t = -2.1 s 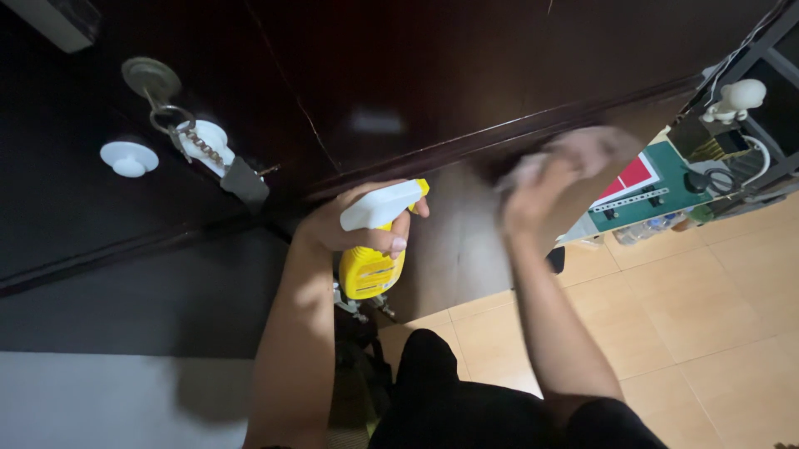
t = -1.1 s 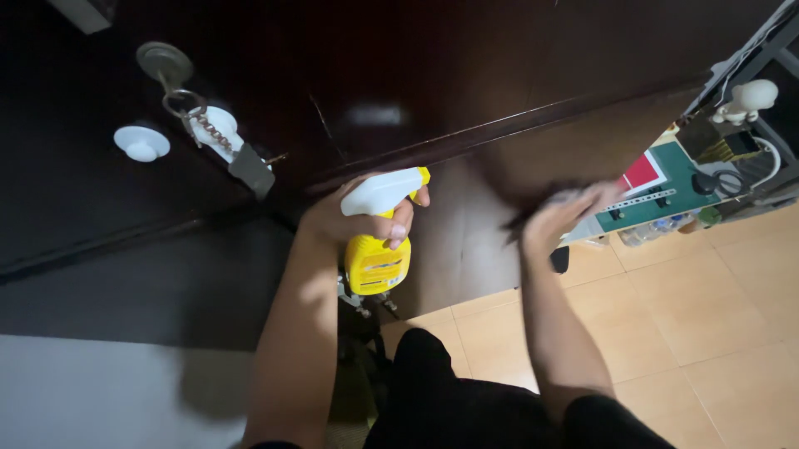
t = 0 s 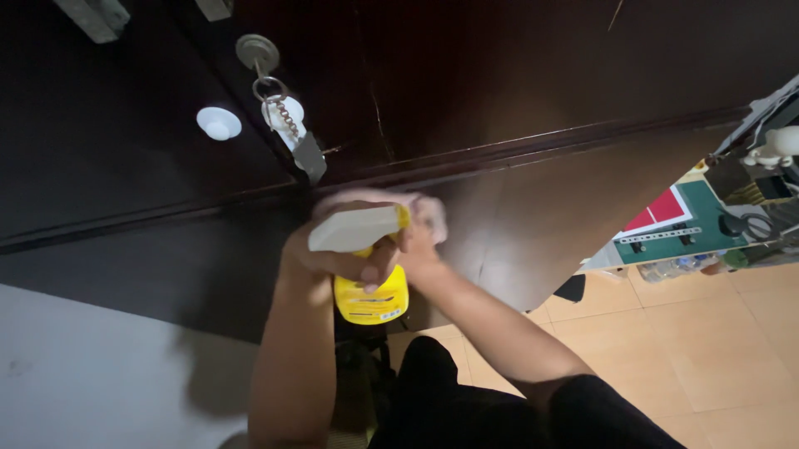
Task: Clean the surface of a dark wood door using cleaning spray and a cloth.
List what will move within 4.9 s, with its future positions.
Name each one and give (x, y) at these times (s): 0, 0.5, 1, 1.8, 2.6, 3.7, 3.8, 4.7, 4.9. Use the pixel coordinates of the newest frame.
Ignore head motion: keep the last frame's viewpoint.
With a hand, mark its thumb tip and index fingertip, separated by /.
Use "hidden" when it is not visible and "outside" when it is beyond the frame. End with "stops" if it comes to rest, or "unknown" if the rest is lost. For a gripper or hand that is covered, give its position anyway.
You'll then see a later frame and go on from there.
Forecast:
yellow spray bottle with white trigger head: (368, 271) (391, 268) (428, 268) (469, 226) (471, 223) (457, 225) (454, 223) (444, 224) (444, 227)
dusty pink cleaning cloth: (412, 212) (441, 252) (570, 219) (586, 233) (638, 209) (514, 230) (577, 204) (516, 243) (501, 261)
left hand: (367, 278)/(405, 244) (379, 280)/(422, 247) (414, 276)/(457, 251) (485, 225)/(515, 201) (492, 222)/(524, 197) (484, 223)/(514, 198) stops
right hand: (376, 245)/(381, 216) (402, 277)/(397, 263) (525, 230)/(550, 214) (555, 241)/(580, 228) (616, 203)/(651, 195) (481, 237)/(509, 226) (538, 208)/(568, 196) (544, 209)/(517, 185) (524, 231)/(495, 209)

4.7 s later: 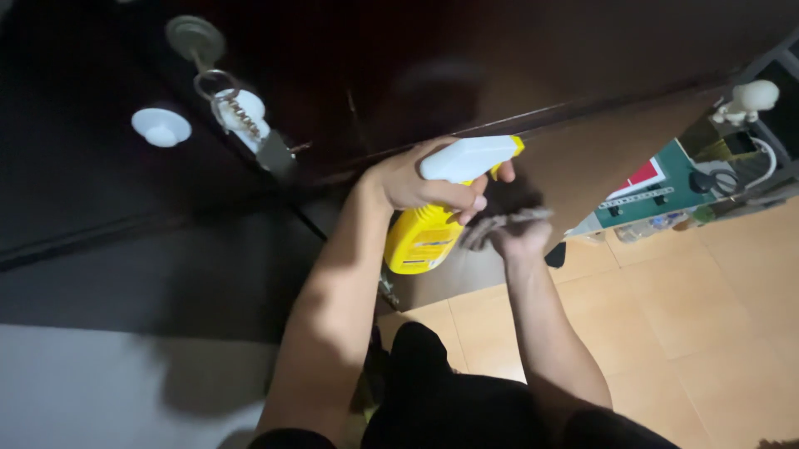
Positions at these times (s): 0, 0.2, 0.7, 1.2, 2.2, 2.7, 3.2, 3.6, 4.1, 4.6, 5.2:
yellow spray bottle with white trigger head: (436, 213) (436, 217) (442, 215) (455, 211) (462, 206) (480, 217) (527, 256) (486, 271) (457, 290) (446, 286) (444, 281)
dusty pink cleaning cloth: (506, 223) (490, 243) (512, 209) (480, 229) (658, 107) (622, 181) (612, 187) (616, 182) (657, 138) (478, 224) (590, 188)
left hand: (476, 209)/(504, 183) (477, 211)/(506, 182) (483, 213)/(510, 185) (487, 208)/(513, 180) (492, 203)/(519, 173) (477, 179)/(542, 151) (542, 172)/(551, 185) (554, 300)/(530, 230) (526, 282)/(513, 240) (517, 282)/(512, 236) (512, 281)/(514, 230)
right hand: (532, 188)/(504, 164) (512, 210)/(482, 189) (552, 188)/(526, 178) (514, 196)/(497, 183) (658, 111)/(653, 96) (611, 178)/(649, 168) (595, 184)/(633, 174) (582, 182)/(624, 170) (590, 159)/(634, 136) (448, 245)/(461, 226) (552, 198)/(591, 178)

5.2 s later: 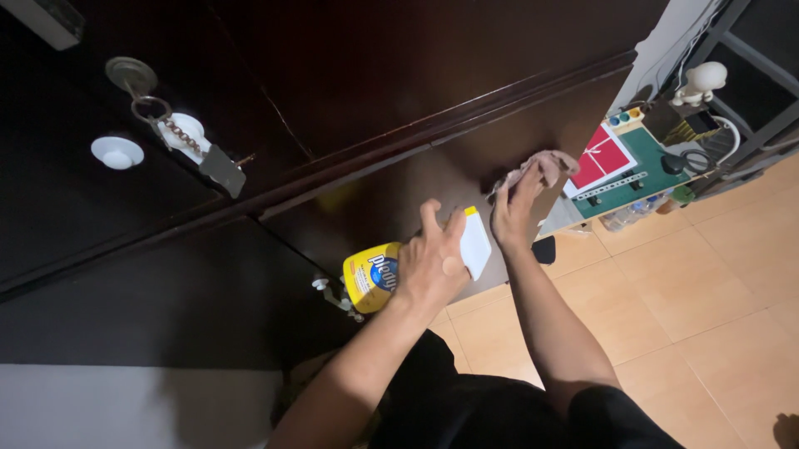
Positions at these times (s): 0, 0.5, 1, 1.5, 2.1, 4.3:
yellow spray bottle with white trigger head: (402, 266) (409, 267) (381, 270) (366, 271) (366, 267) (373, 267)
dusty pink cleaning cloth: (537, 170) (540, 173) (520, 157) (457, 227) (508, 214) (419, 2)
left hand: (463, 258)/(458, 210) (453, 256)/(451, 197) (430, 242)/(420, 212) (424, 234)/(414, 212) (422, 231)/(415, 211) (422, 231)/(413, 203)
right hand: (504, 184)/(536, 161) (503, 186)/(538, 164) (481, 180)/(505, 154) (440, 235)/(438, 226) (475, 219)/(493, 191) (356, 54)/(333, 21)

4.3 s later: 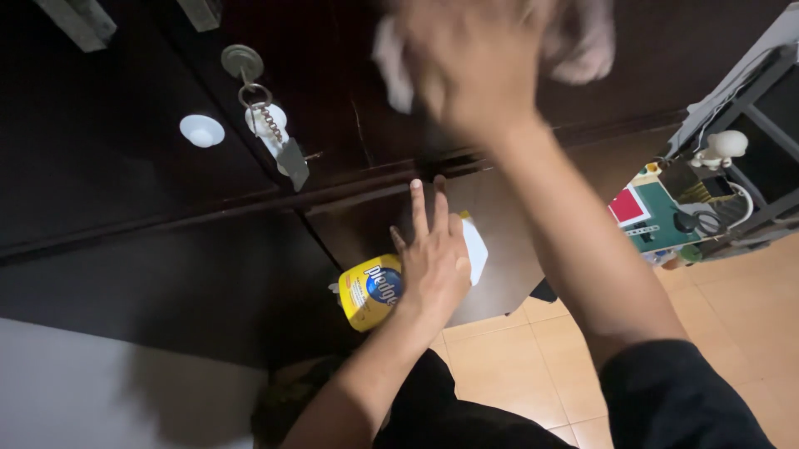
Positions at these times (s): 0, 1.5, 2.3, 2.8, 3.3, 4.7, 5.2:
dusty pink cleaning cloth: (499, 37) hidden (719, 41) (677, 131) (561, 219) (562, 232) (496, 225)

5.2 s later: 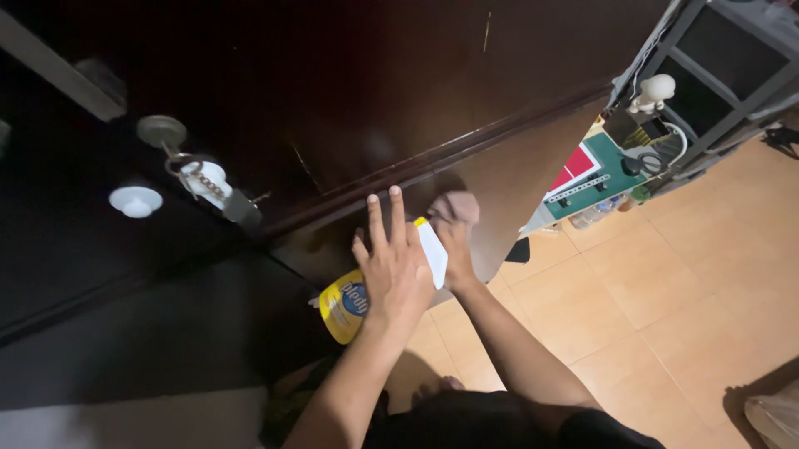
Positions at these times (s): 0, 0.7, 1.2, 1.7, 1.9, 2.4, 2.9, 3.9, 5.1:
yellow spray bottle with white trigger head: (370, 288) (384, 288) (395, 286) (390, 288) stops
dusty pink cleaning cloth: (454, 210) (473, 204) (473, 171) (591, 120) (492, 150) (566, 139) (504, 199) (557, 138) (536, 185)
right hand: (436, 229)/(446, 202) (464, 226)/(462, 214) (450, 207)/(449, 191) (539, 143)/(565, 121) (461, 189)/(470, 166) (513, 160)/(545, 134) (488, 219)/(487, 196) (516, 166)/(541, 133) (532, 177)/(531, 163)

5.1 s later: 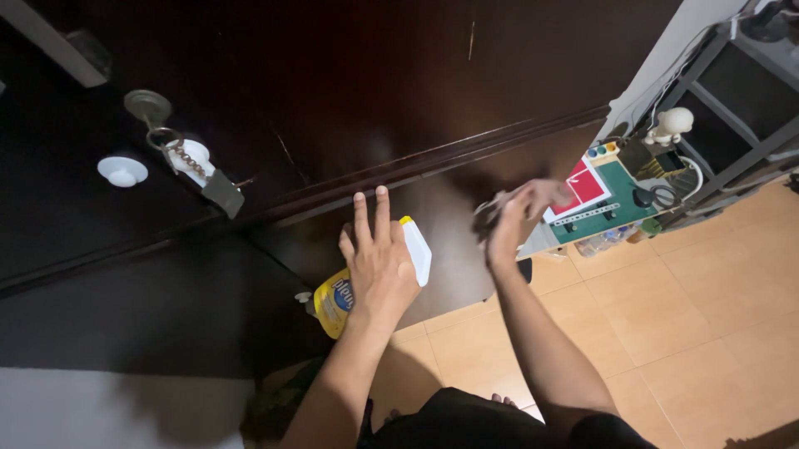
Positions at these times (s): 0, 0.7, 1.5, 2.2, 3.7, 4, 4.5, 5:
dusty pink cleaning cloth: (524, 203) (523, 204) (549, 167) (530, 156) (478, 113) (470, 97) (523, 95) (560, 35)
right hand: (520, 195)/(522, 183) (516, 204)/(521, 190) (538, 176)/(539, 157) (505, 191)/(508, 159) (464, 141)/(466, 155) (466, 140)/(468, 143) (529, 118)/(526, 124) (592, 31)/(582, 54)

